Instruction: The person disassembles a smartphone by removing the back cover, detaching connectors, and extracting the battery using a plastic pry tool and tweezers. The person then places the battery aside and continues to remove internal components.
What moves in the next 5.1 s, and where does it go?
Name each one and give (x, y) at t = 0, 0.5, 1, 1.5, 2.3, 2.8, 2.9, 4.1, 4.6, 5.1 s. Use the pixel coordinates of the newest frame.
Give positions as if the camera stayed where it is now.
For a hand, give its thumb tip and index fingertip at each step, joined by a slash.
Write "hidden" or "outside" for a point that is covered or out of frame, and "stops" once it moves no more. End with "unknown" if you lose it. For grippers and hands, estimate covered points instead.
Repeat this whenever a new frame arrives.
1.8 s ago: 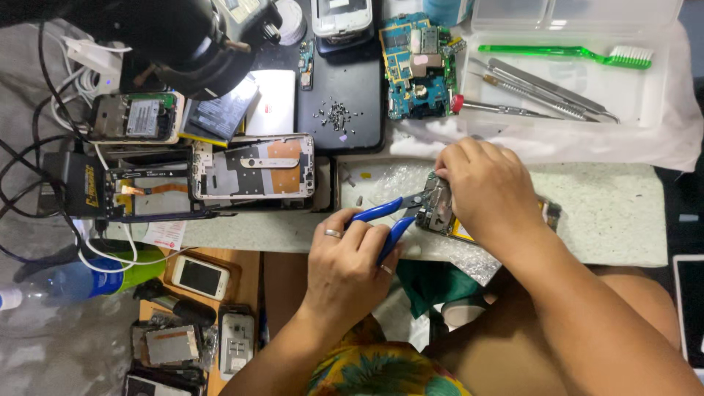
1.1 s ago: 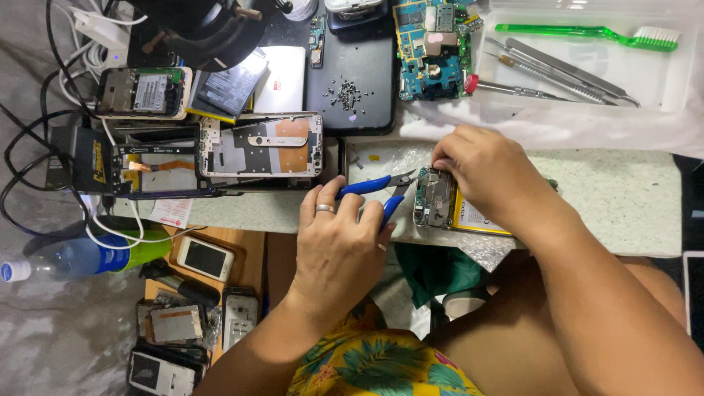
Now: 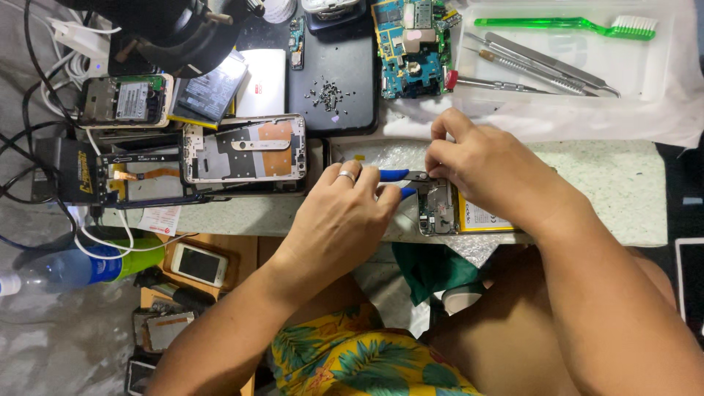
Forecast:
blue-handled cutting pliers: (398, 183) (403, 184) (405, 187) (405, 182) (381, 183) (379, 172) (474, 116) (470, 51) stops
opened smartphone chassis: (479, 207) (479, 206) (480, 206) (482, 206) (484, 204) (473, 200) (463, 202) (492, 150) (544, 105) (538, 128)
yellow-edged phone battery: (482, 217) (480, 218) (481, 219) (483, 220) (496, 204) (477, 201) (470, 202) hidden hidden hidden
white phone screen panel: hidden hidden hidden hidden hidden hidden hidden (461, 130) (503, 116) (448, 133)
left hand: (385, 204)/(381, 198) (392, 200)/(376, 197) (402, 212)/(373, 209) (387, 194)/(370, 193) (383, 202)/(359, 208) (393, 195)/(375, 184) (463, 141)/(450, 110) (445, 204)/(433, 195) (506, 196)/(476, 130) (452, 204)/(456, 148)
right hand: (440, 170)/(440, 164) (443, 166)/(438, 161) (445, 165)/(440, 161) (446, 165)/(441, 161) (465, 151)/(459, 138) (473, 241)/(461, 155) (474, 240)/(466, 161) (484, 190)/(485, 100) (540, 121)/(515, 87) (576, 119)/(508, 82)

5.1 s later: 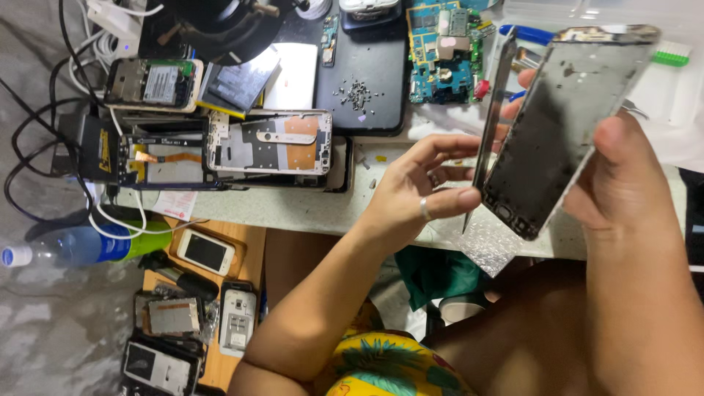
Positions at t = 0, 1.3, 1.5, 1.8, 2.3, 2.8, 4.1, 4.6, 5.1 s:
opened smartphone chassis: (567, 130) (522, 165) (515, 151) (507, 147) (505, 161) (497, 193) (500, 211) (510, 206) (555, 158)
white phone screen panel: (489, 121) (146, 310) (148, 304) (165, 313) stops
left hand: (473, 200)/(478, 146) (168, 296)/(133, 339) (157, 279)/(129, 296) (314, 264)/(320, 259) (462, 244)/(464, 216) (422, 178)/(423, 166) (450, 143)/(446, 132) (454, 122)/(447, 120) (332, 173)/(335, 160)
right hand: (608, 122)/(537, 84) (567, 163)/(497, 121) (576, 120)/(487, 113) (563, 96)/(470, 109) (554, 105)/(470, 117) (526, 139)/(461, 160) (517, 158)/(458, 172) (539, 155)/(467, 171) (617, 121)/(519, 123)

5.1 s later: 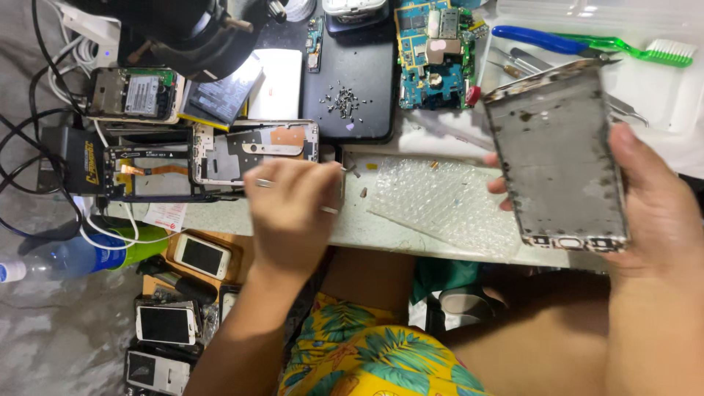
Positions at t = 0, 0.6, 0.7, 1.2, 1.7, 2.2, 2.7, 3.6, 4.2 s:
opened smartphone chassis: (558, 160) (540, 170) (521, 179) (533, 168) (532, 148) (534, 153) (442, 154) (468, 189) (492, 183)
yellow-edged phone battery: hidden hidden hidden hidden hidden hidden (429, 155) (455, 184) (478, 183)
left hand: (331, 179)/(334, 166) (435, 177)/(426, 176) (435, 163)/(426, 168) (369, 172)/(372, 170) (507, 257)/(501, 243) (473, 238)/(474, 235) (365, 192)/(367, 189) (399, 201)/(392, 193) (424, 221)/(423, 212)
right hand: (621, 121)/(521, 122) (579, 129)/(512, 137) (556, 135)/(495, 142) (560, 123)/(497, 134) (591, 103)/(498, 110) (616, 110)/(508, 100) (536, 181)/(529, 150) (527, 213)/(548, 172) (529, 218)/(532, 156)

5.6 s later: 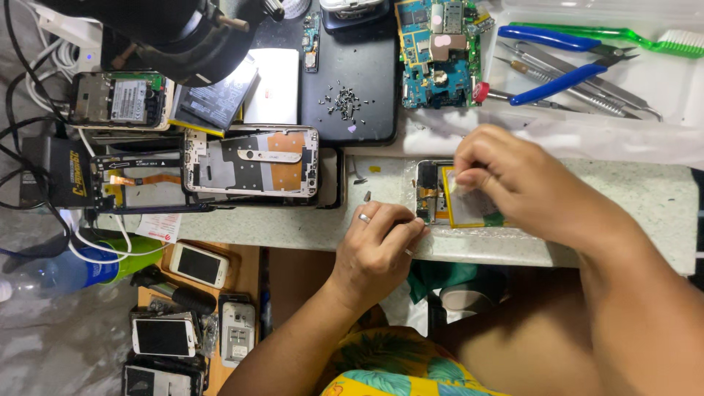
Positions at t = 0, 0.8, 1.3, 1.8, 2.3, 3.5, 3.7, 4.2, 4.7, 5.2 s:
opened smartphone chassis: (479, 196) (423, 189) (456, 194) (449, 192) (456, 194) (481, 194) stops
yellow-edged phone battery: (471, 200) (478, 190) (449, 173) (440, 192) (448, 193) (471, 195) stops
red-capped precision screwdriver: (526, 100) (526, 100) (526, 100) (526, 100) (526, 100) hidden hidden hidden (477, 86) (493, 171)
left hand: (419, 232)/(421, 224) (477, 230)/(463, 185) (453, 200)/(447, 167) (436, 197)/(424, 190) (439, 196)/(431, 186) (531, 70)/(545, 66) (542, 82)/(547, 66) (494, 80)/(496, 71) (455, 97)/(442, 92) (439, 204)/(479, 178)
right hand: (465, 176)/(466, 172) (522, 156)/(515, 162) (490, 159)/(484, 155) (487, 178)/(483, 156) (498, 183)/(502, 160) (502, 184)/(501, 164) (503, 183)/(503, 163) (504, 181)/(504, 161) (510, 186)/(513, 165) (500, 186)/(505, 166)

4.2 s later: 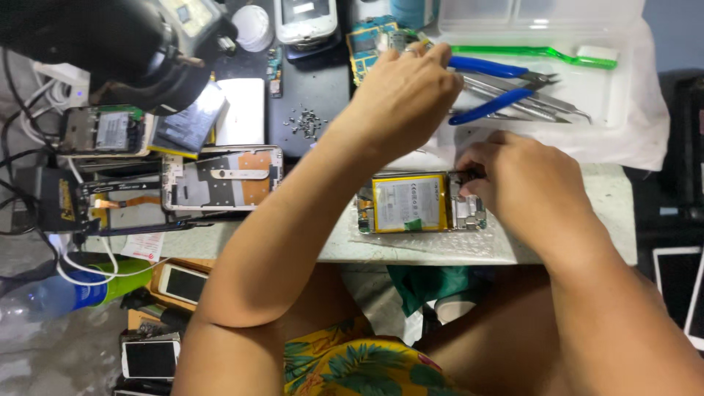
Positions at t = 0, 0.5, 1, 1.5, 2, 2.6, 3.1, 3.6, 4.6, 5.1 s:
red-capped precision screwdriver: hidden (415, 104) (428, 181) hidden hidden hidden hidden hidden hidden hidden
left hand: (444, 95)/(445, 86) (402, 113)/(390, 110) (392, 213)/(423, 186) (415, 210)/(437, 183) (481, 199)/(464, 193) (488, 175)/(497, 157) (491, 174)/(498, 149) (482, 166)/(483, 152) (404, 222)/(397, 219) (388, 251)/(389, 244)
right hand: (464, 187)/(464, 168) (471, 192)/(473, 172) (462, 192)/(467, 173) (462, 191)/(464, 175) (475, 175)/(474, 167) (472, 170)/(478, 173) (480, 170)/(484, 172) (478, 181)/(483, 178) (456, 183)/(458, 175) (453, 181)/(463, 175)

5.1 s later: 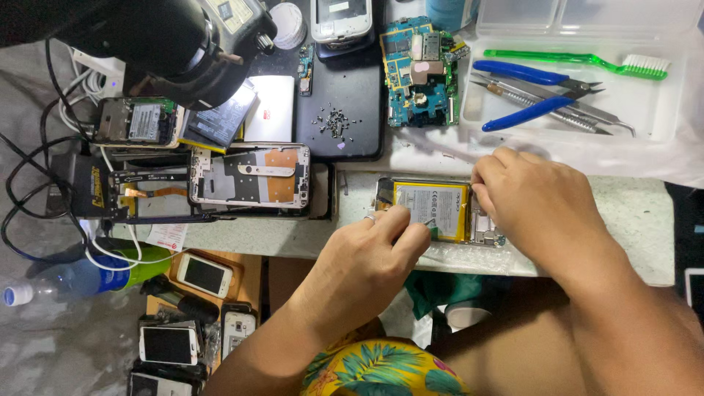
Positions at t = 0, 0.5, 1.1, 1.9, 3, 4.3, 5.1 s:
red-capped precision screwdriver: hidden hidden hidden (442, 198) (431, 210) (435, 209) (442, 205)
left hand: (408, 254)/(411, 248) (409, 252)/(412, 245) (407, 249)/(411, 241) (419, 223)/(427, 214) (420, 229)/(421, 222) (417, 229)/(416, 223) (419, 223)/(431, 212)
right hand: (477, 187)/(488, 182) (481, 183)/(491, 183) (482, 188)/(492, 180) (485, 191)/(482, 183) (334, 109)/(335, 108) (490, 204)/(491, 173) (489, 206)/(484, 176)

